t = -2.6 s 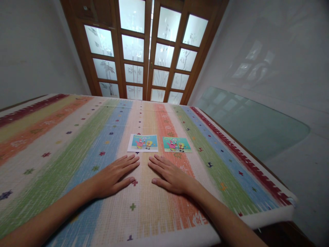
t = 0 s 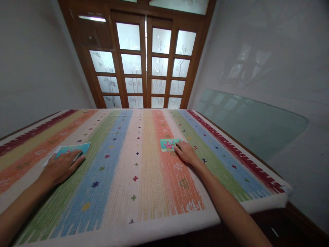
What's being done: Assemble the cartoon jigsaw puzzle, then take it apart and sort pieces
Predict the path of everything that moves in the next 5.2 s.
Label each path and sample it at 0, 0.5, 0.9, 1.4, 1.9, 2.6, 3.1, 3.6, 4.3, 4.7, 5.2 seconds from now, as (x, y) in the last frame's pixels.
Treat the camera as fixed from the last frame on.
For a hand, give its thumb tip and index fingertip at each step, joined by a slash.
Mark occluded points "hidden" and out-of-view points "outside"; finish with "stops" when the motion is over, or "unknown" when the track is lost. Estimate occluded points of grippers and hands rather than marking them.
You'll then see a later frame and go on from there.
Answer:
small cartoon jigsaw puzzle: (173, 145) (146, 158) (145, 158) (148, 167) (148, 167) (145, 167) (146, 167) (147, 165) (147, 162) stops
left hand: (83, 156)/(82, 155) (132, 161)/(134, 151) (142, 164)/(141, 150) (146, 172)/(147, 154) (147, 168)/(147, 154) (141, 156)/(143, 153) (139, 161)/(140, 154) (136, 158)/(140, 157) (142, 169)/(145, 166) (140, 162)/(139, 166) (144, 168)/(145, 166)
right hand: (174, 147)/(173, 144) (156, 160)/(153, 156) (152, 158)/(150, 151) (151, 158)/(151, 157) (151, 156)/(149, 154) (149, 159)/(147, 156) (149, 161)/(149, 158) (152, 168)/(152, 162) (152, 169)/(150, 163) (151, 163)/(153, 164) (153, 159)/(150, 160)

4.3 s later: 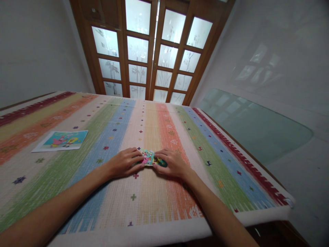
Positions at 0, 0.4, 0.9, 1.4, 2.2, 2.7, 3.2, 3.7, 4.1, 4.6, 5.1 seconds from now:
left hand: (144, 166)/(146, 163) (142, 158)/(140, 162) (146, 166)/(147, 163) (138, 156)/(146, 154) (140, 157)/(144, 155) (140, 159)/(144, 154) (136, 153)/(144, 151) (138, 155)/(145, 153) (138, 155)/(145, 152) (143, 165)/(143, 160) (141, 158)/(142, 155)
right hand: (153, 167)/(151, 160) (153, 160)/(155, 161) (156, 157)/(153, 157) (159, 153)/(154, 152) (159, 152)/(155, 150) (161, 151)/(159, 149) (159, 165)/(161, 157) (163, 171)/(163, 159) (160, 162)/(159, 155) (163, 165)/(164, 161) (162, 156)/(159, 153)

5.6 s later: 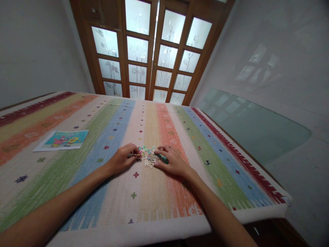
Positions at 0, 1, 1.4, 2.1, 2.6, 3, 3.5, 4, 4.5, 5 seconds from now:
small cartoon jigsaw puzzle: (149, 156) (142, 153) (146, 153) (141, 154) (148, 154) (148, 155) (148, 154) (153, 156) stops
left hand: (141, 155)/(139, 156) (134, 153)/(139, 151) (140, 157)/(146, 153) (133, 148)/(137, 147) (138, 157)/(141, 156) (142, 157)/(146, 152) (142, 157)/(146, 157) (143, 159)/(149, 155) (143, 161)/(149, 150) (138, 155)/(147, 147)
right hand: (155, 165)/(154, 154) (148, 156)/(148, 155) (150, 154)/(146, 154) (151, 153)/(146, 149) (157, 158)/(158, 157) (154, 154)/(148, 154) (152, 159)/(147, 154) (171, 168)/(168, 160) (165, 166)/(163, 160) (165, 169)/(159, 155)

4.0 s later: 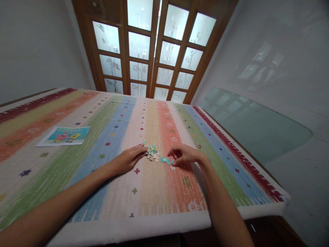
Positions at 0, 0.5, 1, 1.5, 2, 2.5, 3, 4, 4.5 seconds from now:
small cartoon jigsaw puzzle: (153, 153) (154, 154) (152, 154) (151, 153) (148, 153) (144, 154) stops
left hand: (144, 156)/(150, 152) (144, 158)/(149, 148) (139, 152)/(147, 144) (141, 153)/(147, 145) (135, 157)/(143, 148) (134, 147)/(139, 144) (133, 162)/(138, 151) (134, 160)/(136, 161) (137, 148)/(139, 148)
right hand: (171, 165)/(168, 158) (165, 163)/(163, 158) (166, 166)/(160, 153) (160, 155)/(158, 155) (161, 157)/(162, 157) (155, 158)/(153, 148) (152, 160)/(150, 156) (157, 160)/(155, 155) (151, 156)/(148, 154)

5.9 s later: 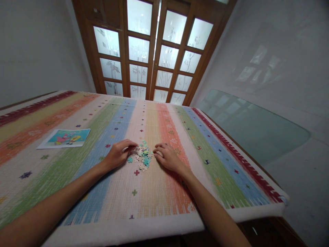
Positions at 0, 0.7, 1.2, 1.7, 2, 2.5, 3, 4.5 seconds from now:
small cartoon jigsaw puzzle: (142, 156) (142, 156) (143, 156) (144, 155) (143, 151) (142, 153) (140, 150) (109, 137)
left hand: (134, 148)/(137, 148) (135, 151)/(142, 149) (146, 169)/(146, 146) (154, 163)/(151, 147) (151, 155)/(149, 146) (150, 159)/(153, 149) (148, 154)/(154, 149) (80, 136)/(79, 132)
right hand: (155, 154)/(152, 155) (153, 155)/(151, 155) (157, 153)/(156, 153) (157, 150)/(155, 151) (159, 148)/(157, 149) stops

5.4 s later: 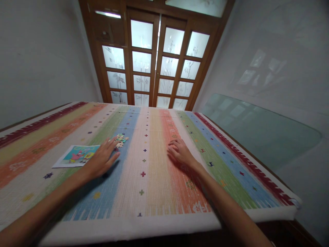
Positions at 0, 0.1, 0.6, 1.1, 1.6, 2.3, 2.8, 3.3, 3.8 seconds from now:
left hand: (118, 154)/(120, 143) (130, 157)/(134, 146) (147, 166)/(151, 155) (145, 168)/(151, 156) unknown
right hand: (169, 148)/(167, 148) (168, 151)/(165, 150) (161, 167)/(159, 156) (163, 165)/(160, 156) stops

